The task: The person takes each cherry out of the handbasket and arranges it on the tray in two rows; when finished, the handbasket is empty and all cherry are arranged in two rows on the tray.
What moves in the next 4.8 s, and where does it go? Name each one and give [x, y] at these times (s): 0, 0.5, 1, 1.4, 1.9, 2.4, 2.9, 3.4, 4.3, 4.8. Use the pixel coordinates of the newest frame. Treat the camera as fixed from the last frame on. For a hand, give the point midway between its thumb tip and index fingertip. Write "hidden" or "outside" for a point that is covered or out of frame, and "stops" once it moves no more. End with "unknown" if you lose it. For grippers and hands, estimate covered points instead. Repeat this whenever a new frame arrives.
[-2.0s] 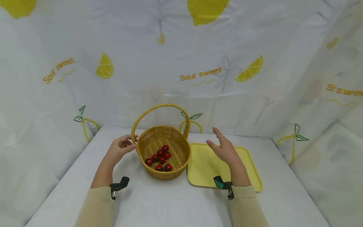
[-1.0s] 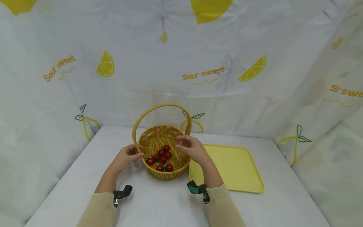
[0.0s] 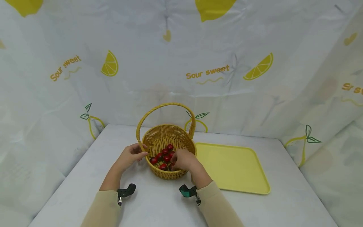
red cherry: [172, 166] [172, 164] [171, 162] [172, 152] [180, 140] [197, 134] [203, 136] [199, 145] stops
right hand: [175, 168] [175, 169] [174, 166] [174, 154] [183, 142] [201, 135] [207, 137] [202, 146] [204, 137] [195, 133]

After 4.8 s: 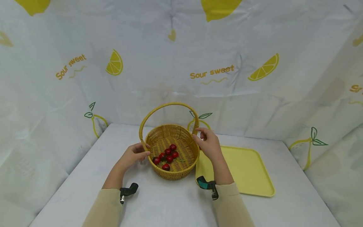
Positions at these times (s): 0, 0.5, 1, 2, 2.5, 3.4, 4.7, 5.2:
red cherry: [175, 154] [175, 154] [175, 154] [174, 153] [173, 144] [198, 131] [217, 146] [218, 147]
right hand: [198, 133] [182, 143] [178, 150] [177, 155] [174, 146] [200, 131] [221, 148] [222, 148]

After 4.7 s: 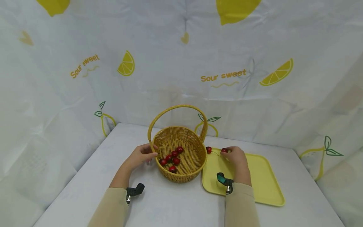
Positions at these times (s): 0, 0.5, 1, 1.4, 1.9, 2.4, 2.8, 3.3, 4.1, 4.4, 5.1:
red cherry: [176, 161] [176, 161] [176, 161] [176, 161] [176, 161] [176, 161] [176, 161] [177, 160] [196, 140] [209, 137] [242, 144]
right hand: [228, 152] [230, 152] [229, 135] [215, 132] [189, 143] [179, 159] [180, 162] [182, 162] [200, 142] [215, 138] [247, 146]

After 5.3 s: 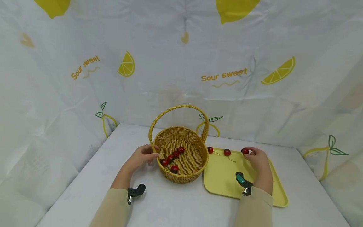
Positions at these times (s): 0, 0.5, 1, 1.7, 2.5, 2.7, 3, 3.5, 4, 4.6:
red cherry: [181, 150] [181, 150] [181, 150] [181, 150] [182, 152] [183, 152] [183, 155] [186, 154] [209, 143] [240, 135]
right hand: [251, 152] [251, 153] [236, 134] [195, 137] [186, 151] [186, 154] [187, 158] [190, 156] [213, 145] [245, 136]

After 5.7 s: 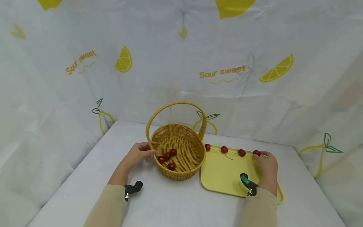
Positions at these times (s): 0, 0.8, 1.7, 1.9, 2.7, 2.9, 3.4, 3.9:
red cherry: [173, 152] [173, 152] [173, 152] [173, 152] [175, 155] [175, 155] [176, 160] [178, 156]

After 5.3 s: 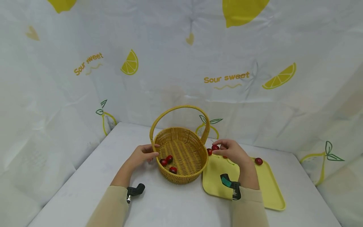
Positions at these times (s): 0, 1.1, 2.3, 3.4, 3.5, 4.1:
red cherry: [216, 149] [210, 162] [210, 162] [210, 162] [210, 162] hidden
red cherry: [173, 170] [173, 170] [173, 170] [180, 166] [180, 165] [184, 152]
right hand: [217, 149] [215, 157] [179, 167] [183, 170] [183, 169] [188, 155]

